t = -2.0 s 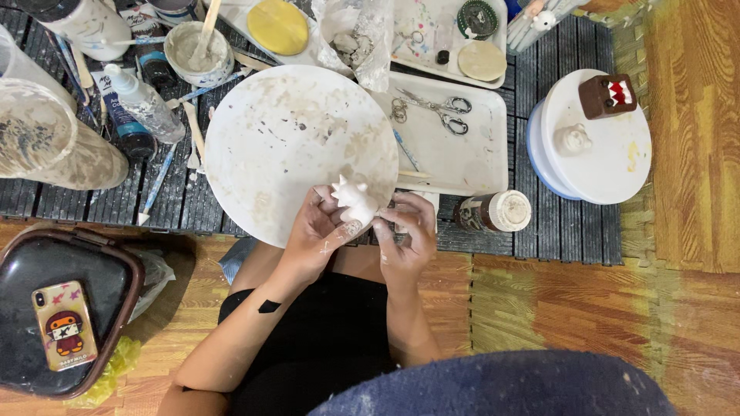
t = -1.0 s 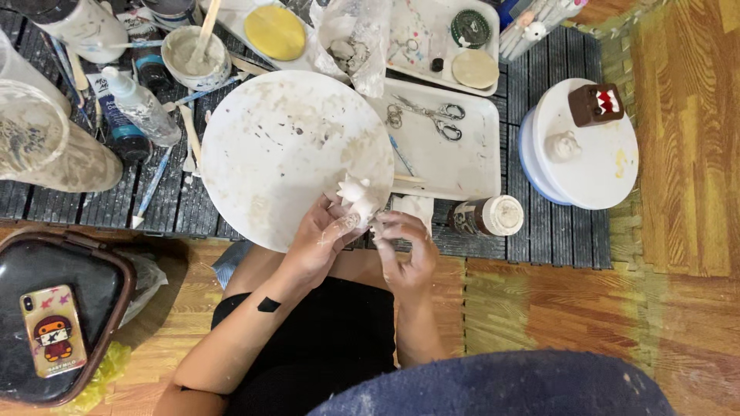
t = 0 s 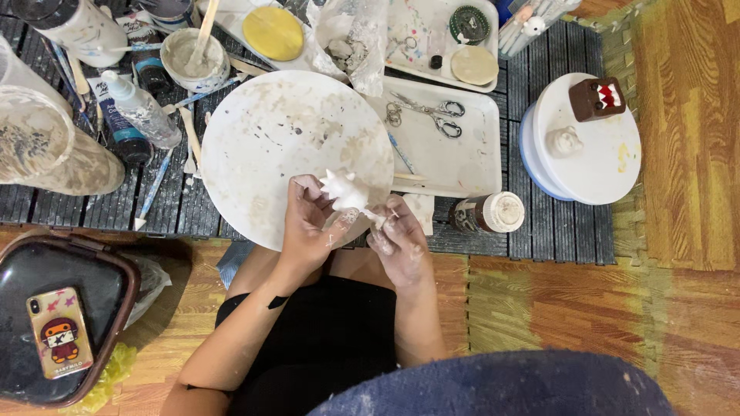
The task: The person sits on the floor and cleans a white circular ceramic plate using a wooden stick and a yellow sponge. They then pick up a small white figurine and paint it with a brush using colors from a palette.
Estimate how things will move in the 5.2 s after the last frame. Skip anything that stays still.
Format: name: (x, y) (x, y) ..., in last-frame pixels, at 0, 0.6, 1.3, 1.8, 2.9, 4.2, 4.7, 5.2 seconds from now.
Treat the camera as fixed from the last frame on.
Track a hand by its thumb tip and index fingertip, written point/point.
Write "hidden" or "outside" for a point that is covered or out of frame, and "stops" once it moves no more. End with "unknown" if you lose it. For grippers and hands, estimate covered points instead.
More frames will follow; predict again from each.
small white clay figurine: (346, 192) (349, 192) (343, 195) (293, 178) (277, 194) stops
round yellow sponge: (273, 32) (273, 32) (273, 32) (273, 32) (273, 32) (273, 32) outside outside
white folding paint palette: (234, 16) (234, 16) (234, 16) (234, 16) (234, 16) (234, 16) (234, 16) (247, 10)
left hand: (355, 218)/(322, 194) (358, 218)/(326, 192) (350, 214)/(320, 188) (294, 207)/(276, 173) (396, 233)/(394, 184) (242, 92)/(241, 85) (277, 106)/(258, 78) (281, 143)/(252, 90)
right hand: (389, 227)/(390, 209) (366, 217)/(373, 206) (390, 195)/(391, 188) (429, 207)/(434, 198) (426, 197)/(445, 147) (276, 71)/(270, 44) (266, 39)/outside (261, 31)/outside

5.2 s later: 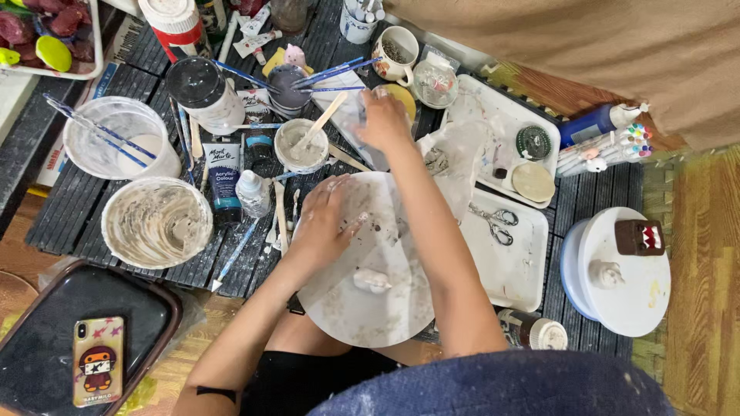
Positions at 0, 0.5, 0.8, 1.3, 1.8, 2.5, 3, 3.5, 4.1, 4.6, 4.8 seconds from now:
white folding paint palette: (350, 113) (366, 96) (370, 73) (450, 121) (383, 206) (414, 212) (421, 221) (426, 212) stops
left hand: (360, 223)/(349, 179) (355, 218)/(341, 180) (343, 212)/(330, 176) (331, 196)/(328, 172) (358, 232)/(344, 180) (351, 229)/(348, 177) (301, 244)/(303, 235) (437, 376)/(443, 317) (409, 371)/(415, 331) (300, 293)/(313, 270) (293, 279)/(306, 261)
right hand: (351, 125)/(367, 91) (354, 106)/(389, 84) (364, 70)/(392, 78) (467, 103)/(455, 82) (392, 248)/(405, 204) (456, 201)/(465, 196) (483, 242)/(486, 234) (466, 323)/(417, 282) (483, 322)/(424, 278) (425, 290)/(429, 264) (405, 254)/(396, 227)

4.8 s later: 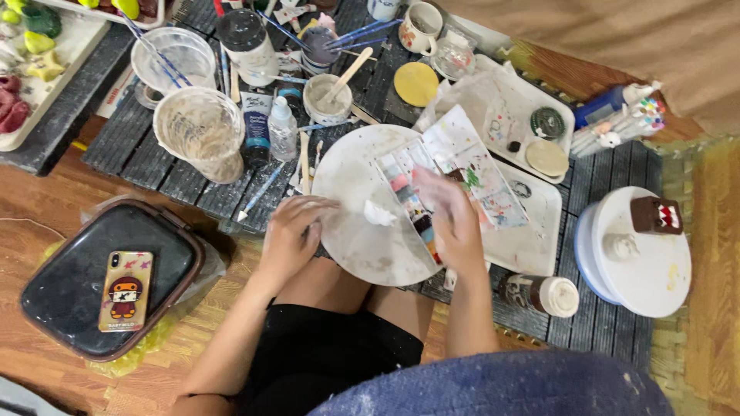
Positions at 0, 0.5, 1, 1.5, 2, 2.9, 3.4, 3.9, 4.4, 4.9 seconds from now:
long thin paintbrush: hidden hidden hidden (391, 66) (647, 225) (519, 312) (521, 302) (471, 195) (447, 170) (455, 172)
left hand: (318, 224)/(332, 207) (348, 219)/(352, 201) (349, 221)/(348, 189) (348, 220)/(344, 190) (376, 229)/(367, 208) (456, 313)/(470, 281) (456, 318)/(468, 288) (377, 242)/(380, 233) (367, 238)/(364, 215) (366, 237)/(362, 217)
right hand: (430, 204)/(424, 177) (365, 94)/(357, 90) (362, 111)/(362, 101) (398, 70)/(396, 64) (650, 229)/(645, 218) (525, 316)/(522, 311) (524, 304)/(524, 300) (465, 192)/(465, 181) (446, 178)/(444, 169) (454, 170)/(451, 165)

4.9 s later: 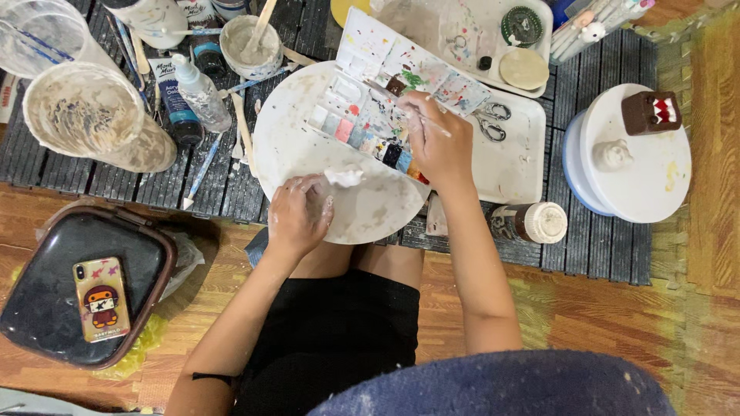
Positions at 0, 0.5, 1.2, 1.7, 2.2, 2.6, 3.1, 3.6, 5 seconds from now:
small white clay figurine: (345, 177) (345, 177) (353, 171) (359, 190) (363, 190) (359, 189) (360, 190) (355, 184) (360, 184)
long thin paintbrush: (409, 110) (411, 111) (450, 217) (448, 233) (435, 248) (444, 255) (453, 224) (439, 227) (440, 239)
left hand: (330, 199)/(320, 179) (334, 206)/(318, 174) (345, 173)/(346, 152) (351, 197)/(364, 174) (356, 191)/(363, 175) (351, 188)/(356, 167) (356, 191)/(359, 179) (349, 180)/(355, 173) (365, 193)/(363, 169)
right hand: (408, 107)/(404, 102) (408, 108)/(406, 101) (451, 215)/(450, 206) (441, 228)/(440, 221) (423, 243)/(424, 231) (429, 253)/(427, 238) (442, 218)/(437, 210) (435, 222)/(430, 213) (422, 224)/(425, 217)

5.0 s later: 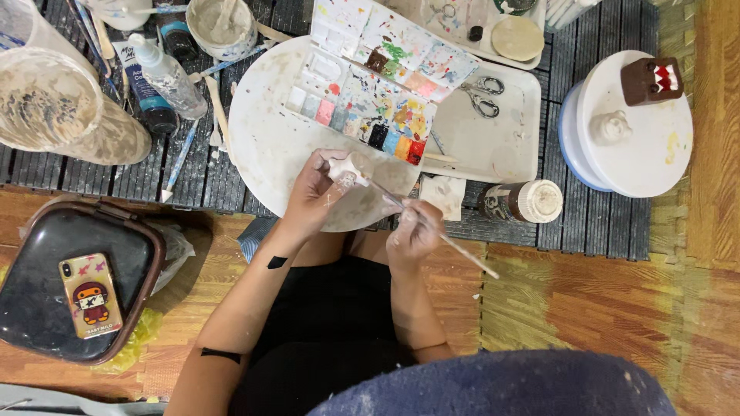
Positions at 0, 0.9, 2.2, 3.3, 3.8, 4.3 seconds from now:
long thin paintbrush: (429, 226) (427, 233) (484, 218) (396, 67) (438, 158) (426, 226)
left hand: (349, 181)/(346, 156) (355, 183)/(347, 158) (354, 177)/(348, 154) (334, 177)/(342, 156) (333, 175)/(336, 153) (340, 186)/(339, 156)
right hand: (410, 211)/(414, 204) (409, 218)/(407, 207) (455, 196)/(456, 187) (373, 59)/(373, 52) (440, 140)/(434, 136) (419, 224)/(414, 213)

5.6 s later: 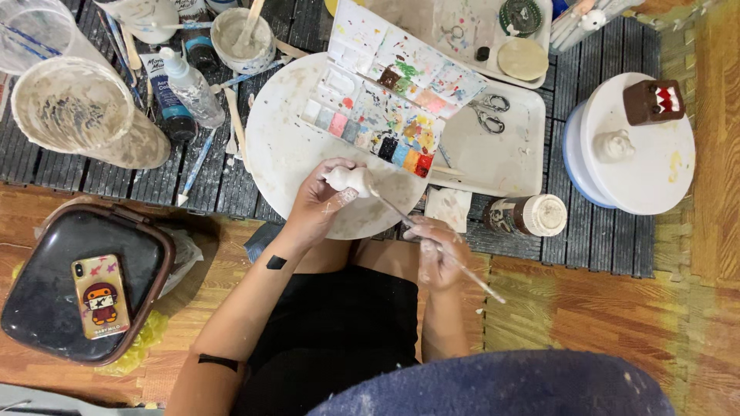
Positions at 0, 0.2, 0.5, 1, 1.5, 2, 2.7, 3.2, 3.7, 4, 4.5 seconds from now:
long thin paintbrush: (437, 245) (430, 245) (442, 235) (439, 221) (430, 223) (415, 232) (426, 227) (420, 233) (409, 238) (410, 237) (398, 246)
left hand: (355, 194)/(352, 166) (355, 194)/(352, 166) (351, 193)/(352, 165) (347, 195)/(347, 167) (334, 185)/(344, 166) (324, 180)/(341, 167) (335, 188)/(344, 167) (336, 188)/(337, 163) (336, 186)/(334, 159) (340, 188)/(336, 161) (341, 189)/(338, 162)
right hand: (427, 240)/(422, 227) (417, 239)/(417, 228) (433, 231)/(427, 220) (438, 221)/(430, 211) (433, 224)/(422, 214) (414, 232)/(403, 222) (424, 228)/(414, 217) (418, 231)/(406, 221) (406, 239)/(397, 225) (405, 231)/(396, 216) (391, 240)/(384, 225)

